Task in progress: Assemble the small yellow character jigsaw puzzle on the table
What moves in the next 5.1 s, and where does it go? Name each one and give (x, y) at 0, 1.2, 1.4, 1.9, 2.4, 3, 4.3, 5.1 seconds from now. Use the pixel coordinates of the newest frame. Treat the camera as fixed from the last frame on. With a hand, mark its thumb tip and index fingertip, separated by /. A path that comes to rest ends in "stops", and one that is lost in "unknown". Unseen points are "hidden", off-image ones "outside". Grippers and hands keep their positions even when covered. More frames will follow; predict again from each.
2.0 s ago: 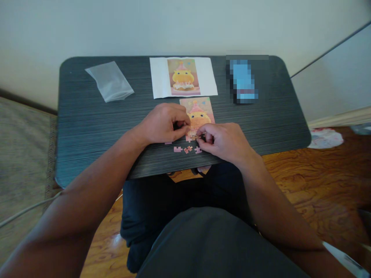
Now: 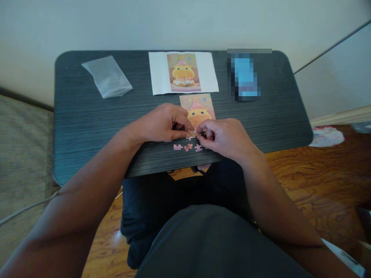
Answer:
small peach and cream jigsaw piece: (194, 134) (194, 134) (194, 134) (194, 135) (194, 134) (194, 134) (218, 139) hidden
right hand: (202, 137)/(200, 134) (202, 137)/(200, 134) (201, 137)/(199, 134) (201, 137)/(199, 135) (200, 137)/(199, 135) (201, 136)/(199, 134) (224, 142)/(223, 141) (211, 150)/(212, 146)

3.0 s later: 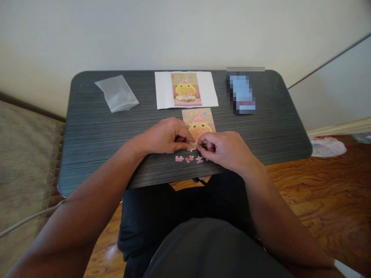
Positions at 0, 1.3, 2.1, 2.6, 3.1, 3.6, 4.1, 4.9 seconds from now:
small peach and cream jigsaw piece: (195, 146) (219, 151) hidden hidden hidden hidden hidden (217, 152)
small tan and pink jigsaw piece: hidden (209, 157) (209, 157) (206, 152) (197, 147) (200, 148) (205, 155) (205, 153)
left hand: (194, 148)/(196, 148) (191, 145)/(195, 145) (189, 143)/(191, 145) (189, 144)/(192, 145) (190, 146)/(194, 146) (190, 146)/(194, 146) (188, 140)/(191, 139) (179, 125)/(181, 126)
right hand: (202, 148)/(201, 146) (224, 155)/(224, 153) (212, 162)/(213, 157) (210, 157)/(210, 152) (201, 150)/(202, 147) (204, 152)/(204, 148) (209, 158)/(209, 154) (221, 156)/(222, 153)

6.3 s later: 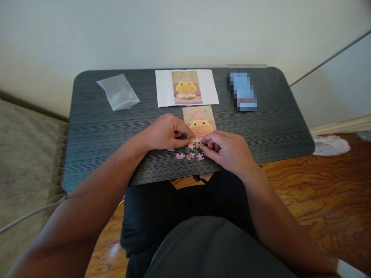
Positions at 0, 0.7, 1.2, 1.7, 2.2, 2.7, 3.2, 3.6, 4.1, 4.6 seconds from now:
small peach and cream jigsaw piece: (197, 144) (197, 142) (239, 130) (200, 142) (198, 143) (198, 144) (198, 144) (198, 144) (203, 144) (214, 138)
right hand: (204, 148)/(204, 146) (205, 147)/(204, 144) (241, 131)/(239, 135) (206, 148)/(206, 147) (203, 147)/(204, 146) (203, 148)/(205, 147) (201, 147)/(203, 146) (202, 149)/(203, 147) (204, 146)/(207, 147) (211, 138)/(204, 124)

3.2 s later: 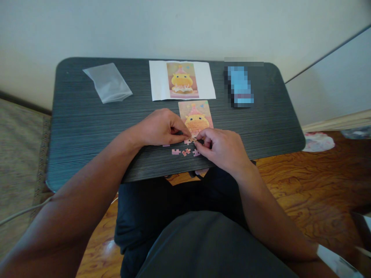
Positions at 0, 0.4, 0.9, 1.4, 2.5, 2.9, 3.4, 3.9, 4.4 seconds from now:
small peach and cream jigsaw piece: (194, 139) (194, 140) (200, 139) (210, 133) (195, 137) (193, 140) stops
right hand: (197, 143)/(199, 142) (198, 144)/(200, 143) (201, 142)/(203, 142) (207, 133)/(201, 118) (198, 140)/(198, 136) (199, 143)/(197, 142) (199, 142)/(196, 140) (196, 142)/(193, 143) (196, 142)/(193, 144)

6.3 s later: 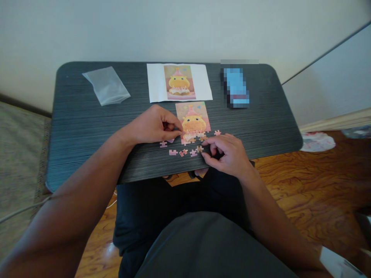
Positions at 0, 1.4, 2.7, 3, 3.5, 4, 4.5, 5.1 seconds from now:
small tan and pink jigsaw piece: (199, 148) (203, 147) (209, 140) (203, 138) (198, 140) stops
left hand: (180, 135)/(183, 135) (182, 135)/(183, 136) (183, 135)/(187, 137) (185, 137)/(188, 141) (196, 144)/(198, 140) (193, 139)/(193, 138) (193, 141)/(195, 140) (184, 140)/(188, 142)
right hand: (206, 154)/(205, 148) (208, 152)/(207, 147) (212, 145)/(209, 139) (204, 145)/(204, 137) (201, 145)/(201, 137) (199, 142)/(197, 136) (200, 143)/(197, 136) (201, 144)/(197, 136)

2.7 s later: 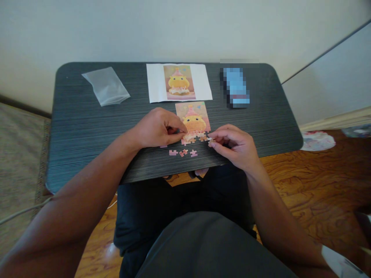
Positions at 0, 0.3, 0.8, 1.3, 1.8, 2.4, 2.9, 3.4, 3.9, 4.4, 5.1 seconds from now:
small tan and pink jigsaw piece: (209, 140) (203, 138) (198, 140) (195, 137) (197, 138) (196, 139) (195, 139) (195, 140) (194, 140) (195, 141) (198, 139)
left hand: (183, 135)/(187, 138) (185, 137)/(188, 141) (196, 145)/(198, 140) (193, 139)/(193, 139) (193, 141)/(195, 141) (184, 140)/(188, 143) unknown
right hand: (212, 145)/(209, 139) (204, 145)/(204, 137) (201, 145)/(201, 137) (199, 142)/(196, 136) (200, 144)/(197, 136) (201, 145)/(197, 136) (202, 143)/(199, 139) (201, 142)/(197, 139) (200, 142)/(197, 140) (201, 145)/(197, 144) (225, 137)/(221, 129)

